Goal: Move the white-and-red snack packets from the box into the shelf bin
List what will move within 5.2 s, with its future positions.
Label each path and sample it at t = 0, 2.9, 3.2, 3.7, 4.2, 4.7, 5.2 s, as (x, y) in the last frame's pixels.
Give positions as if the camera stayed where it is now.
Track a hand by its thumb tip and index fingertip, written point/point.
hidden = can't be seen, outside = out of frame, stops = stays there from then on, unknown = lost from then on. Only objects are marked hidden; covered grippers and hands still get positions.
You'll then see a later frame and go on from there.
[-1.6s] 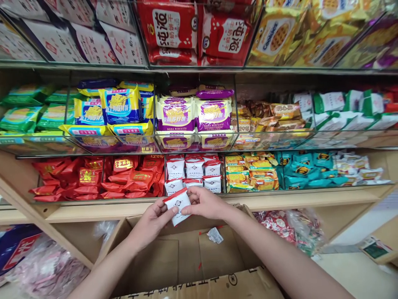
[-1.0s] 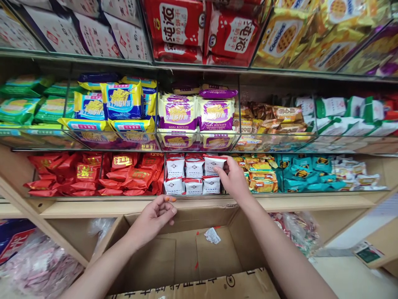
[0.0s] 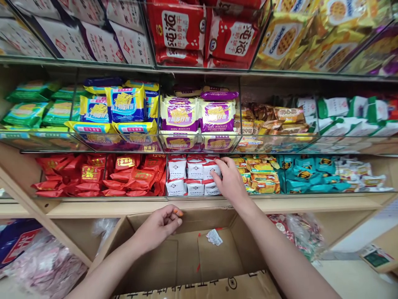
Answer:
white-and-red snack packet: hidden (183, 267) (181, 219) (180, 204) (198, 170) (192, 175) (190, 178)
left hand: (183, 219)/(181, 217) (179, 282)/(175, 283) (182, 220)/(183, 212) (179, 209)/(175, 193) (175, 203)/(171, 193) (176, 208)/(176, 199) (189, 196)/(191, 190)

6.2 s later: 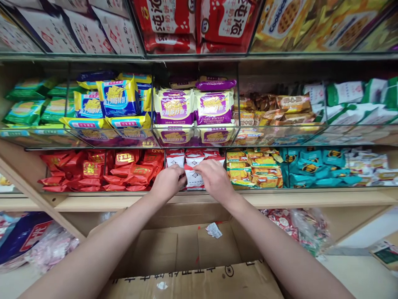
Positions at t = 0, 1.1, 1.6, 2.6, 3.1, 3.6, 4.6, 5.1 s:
white-and-red snack packet: hidden hidden hidden hidden hidden (203, 271) (184, 196) (186, 192)
open cardboard box: (187, 253) (187, 253) (187, 253) hidden hidden (184, 260) (189, 243) (189, 243)
left hand: (183, 177)/(185, 178) (195, 187)/(201, 173) (191, 188)/(198, 173) unknown
right hand: (200, 170)/(193, 171) (207, 174)/(203, 161) (206, 177)/(205, 161) (204, 291)/(190, 284) unknown

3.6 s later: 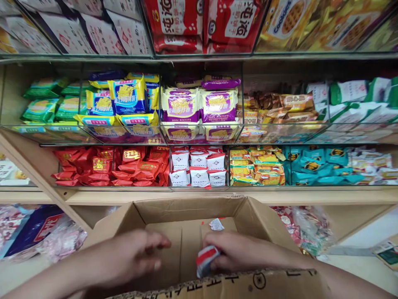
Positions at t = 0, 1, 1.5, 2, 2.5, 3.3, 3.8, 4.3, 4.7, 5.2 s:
white-and-red snack packet: (207, 260) (188, 190) (191, 186) (213, 153) (215, 150) (215, 158) (218, 154) (217, 151) stops
open cardboard box: (190, 249) (193, 233) stops
left hand: (157, 262)/(170, 246) (190, 195)/(186, 187) (189, 188)/(183, 183) (215, 155)/(208, 155) (213, 150)/(209, 158) (217, 149)/(209, 157) (216, 149)/(206, 155) (215, 152)/(206, 150) (212, 157)/(215, 147) (213, 153)/(212, 146)
right hand: (216, 268)/(208, 259) (193, 197)/(198, 176) (196, 199)/(192, 186) (221, 164)/(219, 160) (222, 165)/(217, 154) (208, 177)/(212, 162) (209, 179)/(210, 165) stops

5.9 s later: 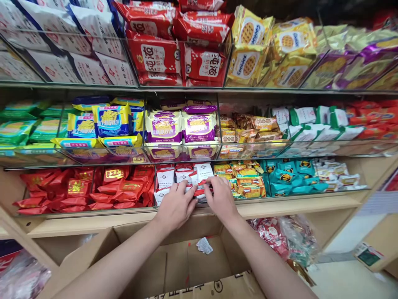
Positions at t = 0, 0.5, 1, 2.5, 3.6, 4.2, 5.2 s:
white-and-red snack packet: (203, 172) (200, 172) (202, 179) (194, 219) (200, 201) (205, 205) (204, 210)
left hand: (196, 199)/(197, 185) (195, 195)/(194, 188) (193, 193)/(190, 185) (181, 224)/(197, 216) (195, 206)/(197, 199) (201, 212)/(201, 204) (197, 215)/(201, 209)
right hand: (206, 185)/(205, 183) (195, 180)/(197, 167) (203, 185)/(203, 174) (200, 190)/(197, 185) (200, 190)/(191, 178) (195, 179)/(195, 175) (205, 188)/(203, 184)

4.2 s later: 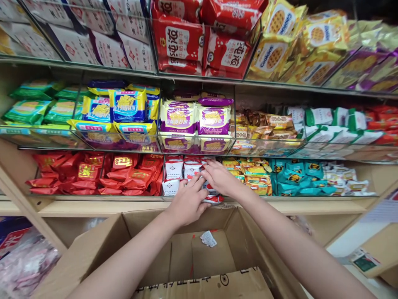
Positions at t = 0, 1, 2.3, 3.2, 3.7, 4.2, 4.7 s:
white-and-red snack packet: hidden (208, 175) (214, 182) (228, 165) (206, 166) (191, 170) (191, 169)
left hand: (209, 203)/(208, 196) (204, 206)/(208, 200) (201, 205)/(202, 201) (202, 204)/(203, 199) (201, 206)/(202, 198) (201, 207)/(201, 200) (200, 204)/(199, 200)
right hand: (203, 171)/(203, 167) (212, 181)/(211, 177) (215, 183)/(217, 177) (231, 166)/(235, 162) (209, 168)/(212, 161) (193, 167)/(196, 166) (209, 171)/(208, 173)

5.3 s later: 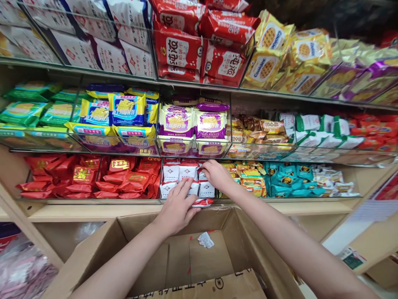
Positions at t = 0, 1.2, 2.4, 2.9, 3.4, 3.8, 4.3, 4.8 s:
white-and-red snack packet: (203, 202) (205, 203) (208, 203) (220, 171) (204, 173) (207, 174) (208, 175) (210, 177)
open cardboard box: (178, 259) (178, 259) (178, 259) (178, 259) (178, 259) (178, 259) (178, 259) (184, 279)
left hand: (197, 207)/(197, 202) (194, 205)/(200, 202) (201, 203)/(198, 187) (196, 196)/(198, 187) (191, 191)/(194, 178) (193, 190)/(193, 178) (193, 190)/(188, 178) (191, 196)/(184, 179)
right hand: (205, 170)/(201, 170) (214, 208)/(214, 208) (213, 204)/(216, 195) (222, 177)/(228, 171) (210, 175)/(211, 175) (214, 174)/(212, 169) (215, 186)/(213, 173) outside

